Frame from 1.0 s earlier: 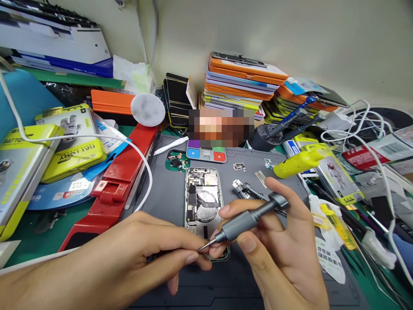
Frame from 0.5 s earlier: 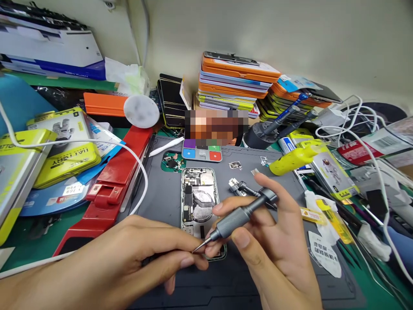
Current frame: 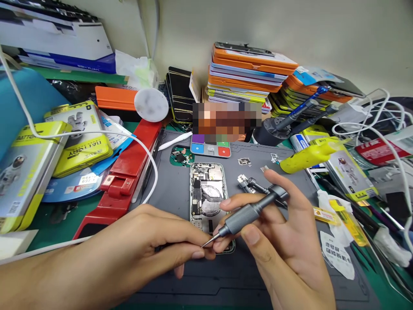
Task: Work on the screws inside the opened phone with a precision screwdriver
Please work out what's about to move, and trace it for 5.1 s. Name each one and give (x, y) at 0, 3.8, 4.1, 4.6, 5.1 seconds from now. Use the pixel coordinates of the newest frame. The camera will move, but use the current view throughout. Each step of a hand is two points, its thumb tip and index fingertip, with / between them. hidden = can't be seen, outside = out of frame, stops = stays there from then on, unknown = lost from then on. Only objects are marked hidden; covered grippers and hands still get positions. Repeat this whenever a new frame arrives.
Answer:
gray precision screwdriver with knurled grip: (245, 216) (250, 223) (244, 224) (239, 222) (237, 224)
left hand: (203, 250)/(222, 254) (203, 251)/(219, 248) (203, 253)/(214, 260) (202, 255)/(213, 265) (202, 255)/(211, 267)
right hand: (251, 218)/(271, 174) (259, 221)/(278, 181) (251, 222)/(266, 181) (249, 217)/(260, 178) (247, 220)/(257, 182)

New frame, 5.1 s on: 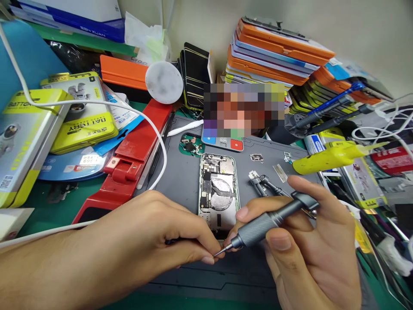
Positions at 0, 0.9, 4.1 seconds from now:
gray precision screwdriver with knurled grip: (263, 226) (261, 222) (239, 261)
left hand: (214, 252)/(223, 265) (218, 258)/(232, 274) (214, 228)/(212, 253)
right hand: (274, 222)/(296, 182) (274, 210)/(283, 177) (248, 274)/(224, 265)

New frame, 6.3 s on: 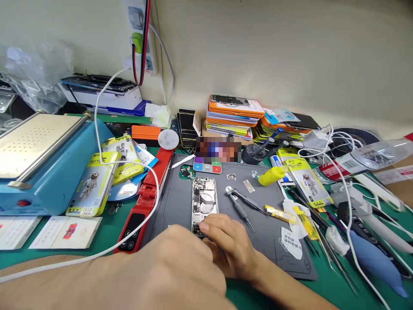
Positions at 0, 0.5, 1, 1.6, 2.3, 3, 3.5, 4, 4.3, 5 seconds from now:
left hand: outside (191, 189)/(180, 213) (188, 207)/(191, 221) (193, 206)/(194, 224) (193, 211)/(186, 227) (190, 212)/(185, 228) (191, 211)/(186, 226) (189, 212)/(187, 226) stops
right hand: (211, 241)/(199, 226) (212, 241)/(199, 227) (214, 247)/(197, 233) (206, 236)/(200, 231) (206, 235)/(200, 232) (204, 234)/(199, 234) (212, 237)/(201, 228) (210, 232)/(202, 227) stops

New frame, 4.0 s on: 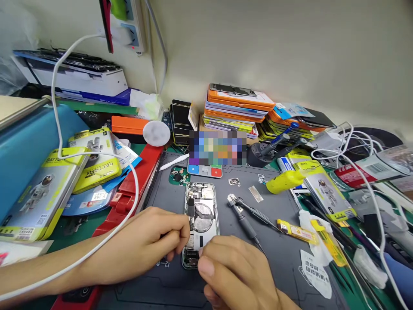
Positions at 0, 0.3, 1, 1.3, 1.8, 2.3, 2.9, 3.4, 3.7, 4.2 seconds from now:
right hand: (209, 273)/(196, 263) (205, 270)/(194, 260) (207, 271)/(195, 264) (211, 272)/(196, 265) (209, 279)/(196, 271) (210, 275)/(195, 268) (210, 275)/(193, 267) (214, 276)/(195, 270) (213, 279)/(194, 270) (212, 283)/(193, 273)

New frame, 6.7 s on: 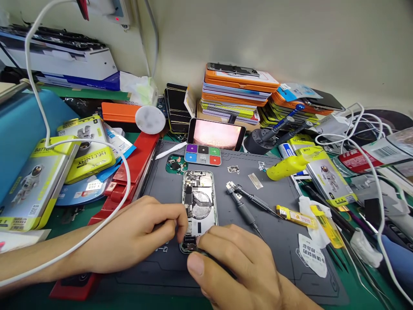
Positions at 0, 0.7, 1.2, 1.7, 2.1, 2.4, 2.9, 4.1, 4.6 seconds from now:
gray precision screwdriver with knurled grip: hidden hidden hidden hidden hidden hidden hidden (221, 216) (238, 215)
left hand: (176, 219)/(179, 241) (175, 184)/(179, 223) (184, 193)/(173, 230) (187, 194)/(175, 232) (186, 200)/(175, 232) (187, 199)/(176, 233) (188, 207)/(170, 238) (192, 212)/(185, 223) (188, 198)/(165, 228)
right hand: (199, 267)/(185, 260) (203, 269)/(186, 261) (207, 272)/(186, 258) (201, 264)/(186, 260) (201, 264)/(186, 260) (199, 266)/(184, 260) (209, 263)/(192, 257) (228, 207)/(227, 177) (241, 201)/(242, 169)

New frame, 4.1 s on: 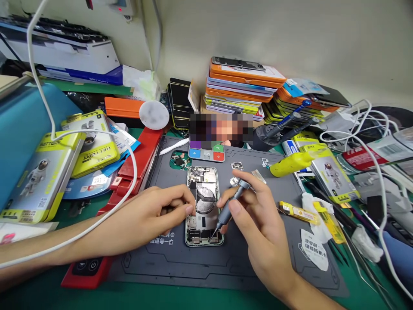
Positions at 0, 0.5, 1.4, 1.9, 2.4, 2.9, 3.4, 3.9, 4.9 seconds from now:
gray precision screwdriver with knurled grip: (227, 211) (244, 210) (233, 212) (228, 213) stops
dark gray precision screwdriver with ringed handle: hidden hidden hidden (250, 202) (255, 192) (253, 194) (220, 230) (219, 229) (230, 231)
left hand: (197, 207)/(190, 218) (194, 193)/(171, 222) (194, 205)/(171, 226) (196, 205)/(173, 226) (193, 206)/(171, 226) (192, 204)/(173, 225) (192, 207)/(175, 227) (192, 208)/(177, 228) (194, 227)/(201, 227)
right hand: (234, 202)/(233, 173) (247, 196)/(249, 165) (226, 195)/(219, 188) (240, 188)/(250, 196) (254, 190)/(246, 187) (248, 199)/(255, 168) (226, 238)/(222, 212) (225, 237)/(217, 214) (224, 234)/(238, 206)

